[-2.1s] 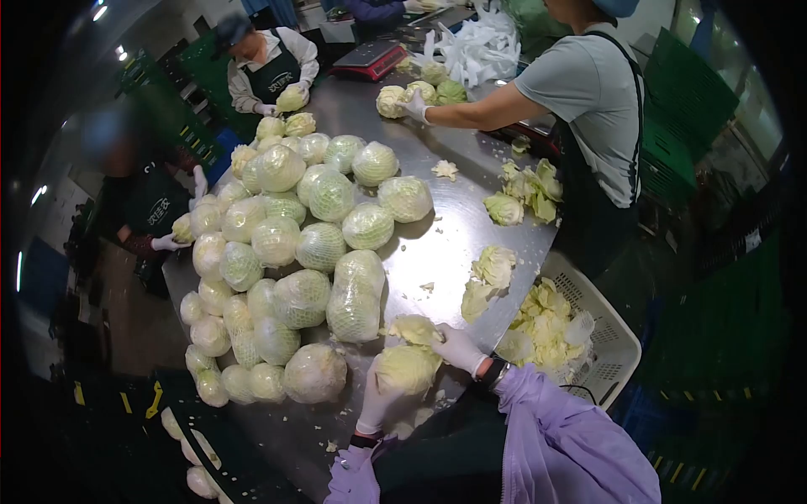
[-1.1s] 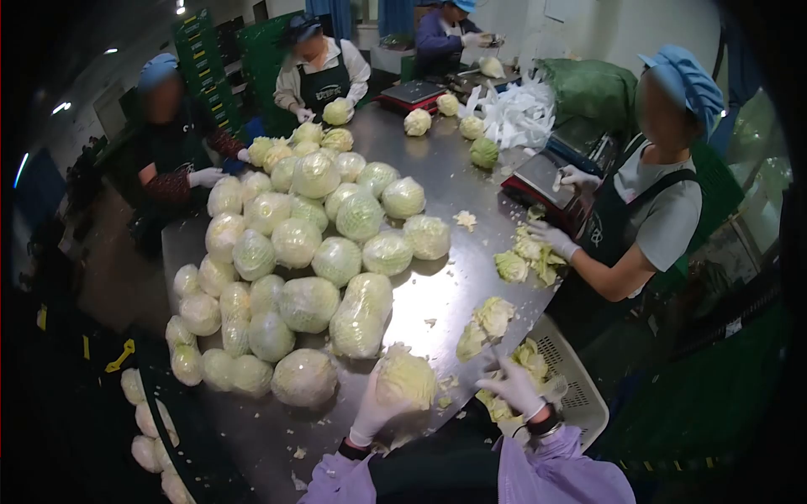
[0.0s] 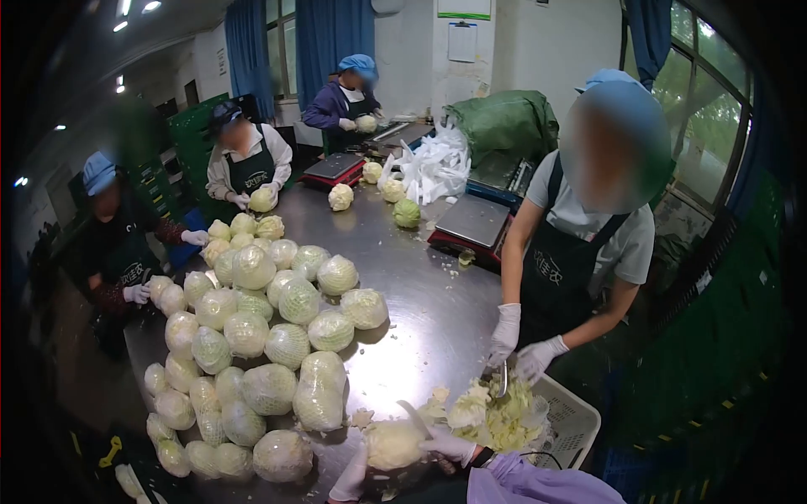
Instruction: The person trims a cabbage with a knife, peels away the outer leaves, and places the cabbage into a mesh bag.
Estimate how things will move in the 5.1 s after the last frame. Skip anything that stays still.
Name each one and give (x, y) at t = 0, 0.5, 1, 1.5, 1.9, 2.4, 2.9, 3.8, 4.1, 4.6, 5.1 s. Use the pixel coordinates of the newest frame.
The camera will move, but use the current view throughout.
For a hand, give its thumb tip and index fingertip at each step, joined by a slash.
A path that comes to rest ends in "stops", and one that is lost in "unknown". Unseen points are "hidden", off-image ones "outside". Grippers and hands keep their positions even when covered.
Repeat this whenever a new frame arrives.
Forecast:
pale trimmed cabbage: (393, 444) (423, 332) (389, 191) stops
curved knife: (417, 422) (449, 338) (393, 407) (400, 442) (405, 423) (410, 434) (342, 404) (403, 343) (391, 329) (367, 376) (417, 376)
pale yellow cabbage: (319, 406) (319, 406) (319, 406) (319, 406) (324, 395) (361, 416) (366, 431) (376, 416) (371, 419) (381, 459) (404, 468)
cabbage in foam net: (322, 373) (322, 373) (322, 373) (322, 373) (328, 370) (381, 394) (382, 392) (395, 378) (393, 383) (402, 412) (401, 409)
clear plastic bag: (320, 391) (320, 391) (320, 391) (320, 391) (327, 383) (371, 405) (371, 413) (384, 396) (382, 399) (384, 431) (397, 427)
white foam net sleeve: (319, 408) (319, 408) (319, 408) (319, 408) (325, 398) (361, 418) (366, 433) (375, 418) (371, 420) (381, 460) (405, 469)
left hand: (360, 444)/(376, 440) (298, 454)/(309, 445) (315, 473)/(311, 463) (282, 461)/(252, 452) (346, 409)/(311, 388) (376, 432)/(333, 407) (373, 423)/(348, 412) (365, 379)/(364, 374) (370, 385)/(380, 376) (370, 424)/(373, 421) (386, 435)/(390, 437)
right hand: (415, 445)/(407, 431) (438, 326)/(423, 328) (390, 431)/(383, 425) (415, 470)/(408, 462) (419, 439)/(422, 430) (424, 449)/(431, 439) (373, 409)/(366, 394) (395, 355)/(398, 354) (391, 358)/(393, 357) (385, 391)/(386, 391) (418, 395)/(409, 407)

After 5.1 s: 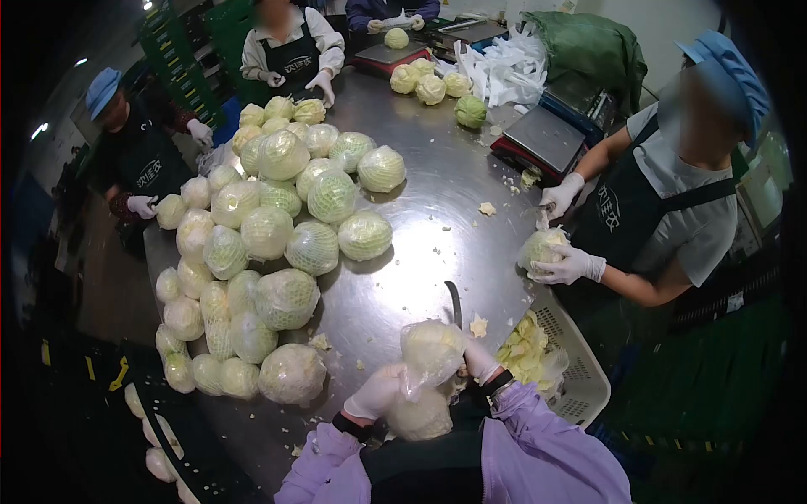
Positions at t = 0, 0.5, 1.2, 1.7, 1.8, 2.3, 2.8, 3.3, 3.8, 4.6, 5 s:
curved knife: (455, 306) (460, 312) (427, 354) (443, 339) (444, 334) (455, 320) (429, 340) (404, 347) (380, 353) (548, 367) (452, 327)
pale yellow cabbage: (419, 413) (414, 363) (404, 381) (406, 379) (408, 377) (412, 374) (396, 410) (341, 398) (364, 385) (416, 354) (416, 356)
cabbage in foam net: (432, 350) (412, 286) stops
clear plastic bag: (422, 368) (391, 320) (383, 341) (360, 348) (359, 349) (345, 380) (356, 401) (527, 372) (537, 379) stops
white foam net sleeve: (419, 416) (413, 366) (401, 386) (403, 386) (405, 383) (411, 380) (391, 421) (337, 407) (365, 389) (492, 388) (525, 400)
left hand: (409, 381)/(413, 385) (389, 353)/(395, 339) (370, 361)/(382, 355) (353, 360)/(360, 355) (356, 364)/(364, 359) (371, 396)/(380, 380) (386, 401)/(406, 391) (341, 418)/(319, 392) (380, 410)/(355, 373) (430, 381)/(416, 343) (419, 378)/(393, 340)
right hand: (452, 331)/(438, 341) (451, 337)/(446, 329) (421, 396)/(423, 360) (430, 372)/(428, 367) (430, 365)/(427, 360) (432, 352)/(431, 343) (409, 373)/(407, 360) (549, 371)/(557, 357) (389, 381)/(392, 369) (550, 381)/(556, 377) (449, 361)/(447, 347)

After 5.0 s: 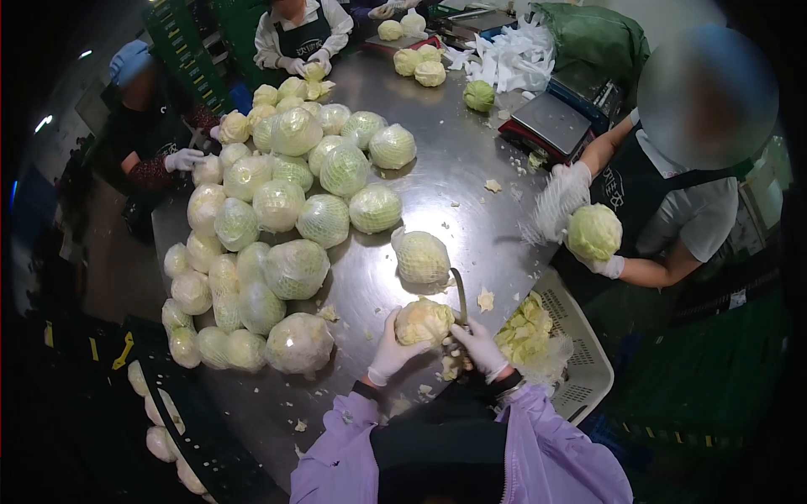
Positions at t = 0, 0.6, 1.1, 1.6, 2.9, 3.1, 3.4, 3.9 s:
curved knife: (460, 296) (433, 337) (440, 344) (438, 345) (420, 319) (423, 317) (430, 306) (404, 334)
pale yellow cabbage: (424, 324) (421, 354) (425, 352) (422, 357) (408, 339) (415, 337) (419, 340) (398, 359)
left hand: (427, 346)/(401, 309) (434, 378)/(404, 335) (445, 370)/(410, 333) (434, 381)/(404, 339) (420, 345)/(396, 318) (421, 342)/(393, 316) (419, 354)/(392, 317) (408, 378)/(388, 337)
right hand: (456, 330)/(455, 317) (450, 368)/(449, 348) (453, 368)/(454, 361) (450, 372)/(447, 362) (427, 341)/(427, 321) (432, 333)/(430, 315) (441, 317)/(438, 306) (400, 351)/(404, 334)

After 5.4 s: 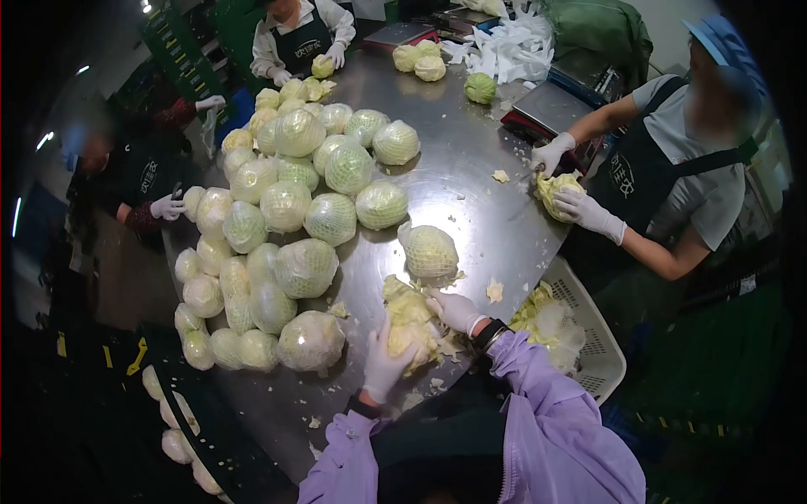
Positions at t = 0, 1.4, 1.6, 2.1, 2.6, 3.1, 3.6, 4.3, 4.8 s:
curved knife: (426, 295) (433, 328) (443, 311) (408, 319) (417, 307) (427, 289) (411, 330) (444, 300) (469, 296)
pale yellow cabbage: (410, 339) (397, 337) (401, 335) (412, 327) (421, 328) (403, 347) (405, 343) (390, 343) (367, 339)
loose cabbage leaves: (403, 302) (417, 314) (421, 302) (421, 302) (421, 302) (422, 314) (407, 304) (407, 304) (430, 329)
left hand: (412, 348)/(383, 317) (407, 354)/(374, 322) (411, 352)/(380, 317) (430, 343)/(405, 313) (433, 343)/(400, 308) (410, 367)/(380, 328) (427, 353)/(394, 329) (396, 364)/(376, 332) (344, 346)/(358, 327)
right hand: (424, 306)/(425, 296) (429, 343)/(430, 321) (448, 336)/(450, 319) (428, 335)/(431, 305) (432, 318)/(433, 307) (434, 296)/(433, 289) (422, 342)/(432, 315) (430, 326)/(429, 315) (464, 325)/(465, 315)

